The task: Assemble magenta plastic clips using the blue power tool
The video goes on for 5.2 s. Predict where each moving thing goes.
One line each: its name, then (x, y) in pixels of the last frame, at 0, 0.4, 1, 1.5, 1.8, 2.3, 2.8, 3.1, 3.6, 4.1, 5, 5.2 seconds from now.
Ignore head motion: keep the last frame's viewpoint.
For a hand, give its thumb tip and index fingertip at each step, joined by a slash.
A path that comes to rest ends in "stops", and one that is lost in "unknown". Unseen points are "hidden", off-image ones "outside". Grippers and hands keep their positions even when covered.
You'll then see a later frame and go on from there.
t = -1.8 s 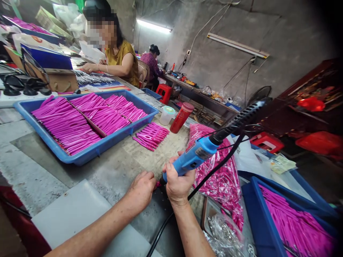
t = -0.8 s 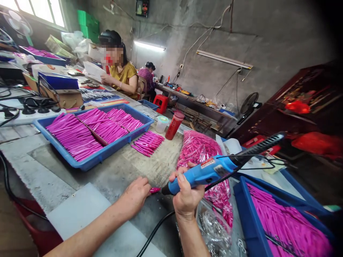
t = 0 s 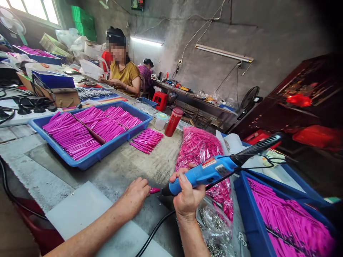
blue electric screwdriver: (205, 172) (210, 174) (211, 177) (214, 179) (214, 180) (213, 181) (214, 179) (214, 179) (212, 180) (191, 161) (181, 157) (175, 153)
right hand: (183, 173)/(190, 167) (188, 176)/(195, 169) (189, 177)/(195, 171) (192, 180)/(198, 173) (193, 179)/(199, 173) (193, 180)/(199, 175) (194, 180)/(199, 175) (194, 179)/(199, 174) (192, 179)/(198, 174) (172, 164)/(180, 159) (163, 161)/(171, 157) (157, 160)/(164, 158)

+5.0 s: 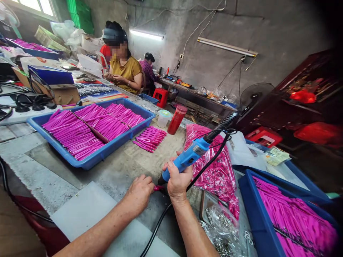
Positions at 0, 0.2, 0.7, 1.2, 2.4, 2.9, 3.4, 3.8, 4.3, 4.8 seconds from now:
blue electric screwdriver: (189, 157) (182, 152) (180, 150) (236, 186) (252, 207) (254, 207) (255, 207) (259, 208) stops
magenta plastic clip: (157, 188) (157, 189) (157, 188) (154, 182) (134, 197) (125, 198) (125, 198) (125, 198) (129, 194) (117, 185)
magenta plastic clip: hidden hidden hidden hidden hidden hidden (146, 157) (151, 177) stops
left hand: (152, 187)/(151, 194) (151, 187)/(151, 195) (151, 187)/(151, 195) (156, 184)/(156, 188) (137, 199)/(133, 205) (143, 150)/(144, 152) (146, 157)/(144, 160) (148, 181)/(150, 181) (135, 196)/(131, 201) (142, 181)/(144, 182)
right hand: (170, 161)/(178, 156) (163, 160)/(170, 158) (163, 158)/(169, 156) (207, 184)/(215, 178) (227, 199)/(227, 196) unknown

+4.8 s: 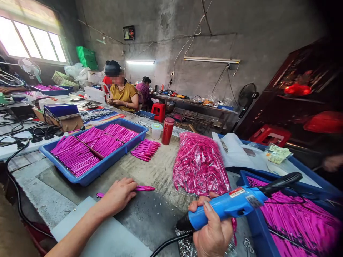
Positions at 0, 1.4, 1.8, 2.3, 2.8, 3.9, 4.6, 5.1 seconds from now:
magenta plastic clip: (141, 188) (153, 198) (153, 198) (153, 198) (153, 198) (152, 198) (153, 198) (152, 195)
left hand: (134, 193)/(137, 194) (150, 199)/(149, 205) (149, 202)/(149, 204) (150, 202)/(150, 206) (150, 202)/(149, 204) (147, 202)/(148, 205) (149, 201)/(148, 206) (148, 199)/(148, 203)

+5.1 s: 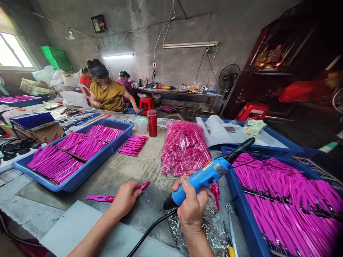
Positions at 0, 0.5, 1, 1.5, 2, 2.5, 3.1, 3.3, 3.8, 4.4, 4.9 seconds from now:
blue electric screwdriver: (205, 176) (204, 175) (201, 177) (167, 157) (158, 155) (158, 155) (152, 157) (152, 159) (172, 162) (174, 165) (165, 160)
magenta plastic clip: (143, 186) (144, 187) (142, 188) (138, 187) (136, 186) (136, 186) (136, 185) (136, 187) (139, 194) stops
left hand: (139, 191)/(139, 194) (139, 193)/(139, 195) (139, 193)/(140, 196) (141, 192)/(142, 197) (141, 192)/(144, 196) (141, 192)/(144, 196) (140, 192)/(146, 193) (140, 191)/(144, 196) (143, 198)/(144, 203) stops
right hand: (185, 178)/(191, 175) (185, 178)/(190, 175) (182, 179)/(188, 174) (151, 162)/(160, 158) (143, 163)/(152, 158) (143, 163)/(150, 159) (137, 168)/(142, 165) (137, 168)/(142, 167) (153, 168)/(161, 162) (156, 170)/(165, 164) (148, 167)/(157, 160)

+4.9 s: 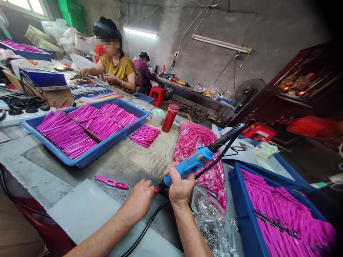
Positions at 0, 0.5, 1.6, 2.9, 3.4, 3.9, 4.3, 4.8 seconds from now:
blue electric screwdriver: (192, 163) (188, 161) (205, 172) hidden hidden hidden (239, 202) (238, 202)
magenta plastic clip: (157, 191) (157, 190) (151, 185) (113, 185) stops
magenta plastic clip: hidden hidden hidden hidden (148, 145) (152, 187) (154, 187) (156, 194)
left hand: (152, 191)/(151, 198) (152, 192)/(152, 198) (146, 186)/(146, 190) (140, 139)/(141, 140) (142, 146)/(144, 148) (145, 189)/(147, 190) (150, 188)/(148, 192) (151, 196)/(149, 199)
right hand: (173, 166)/(180, 161) (170, 166)/(177, 161) (178, 171)/(188, 167) unknown

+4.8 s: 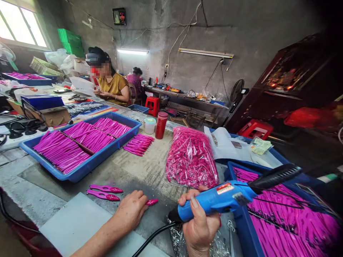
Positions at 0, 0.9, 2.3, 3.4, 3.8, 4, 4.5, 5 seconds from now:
blue electric screwdriver: (220, 199) (217, 199) (215, 196) (214, 197) (214, 195) stops

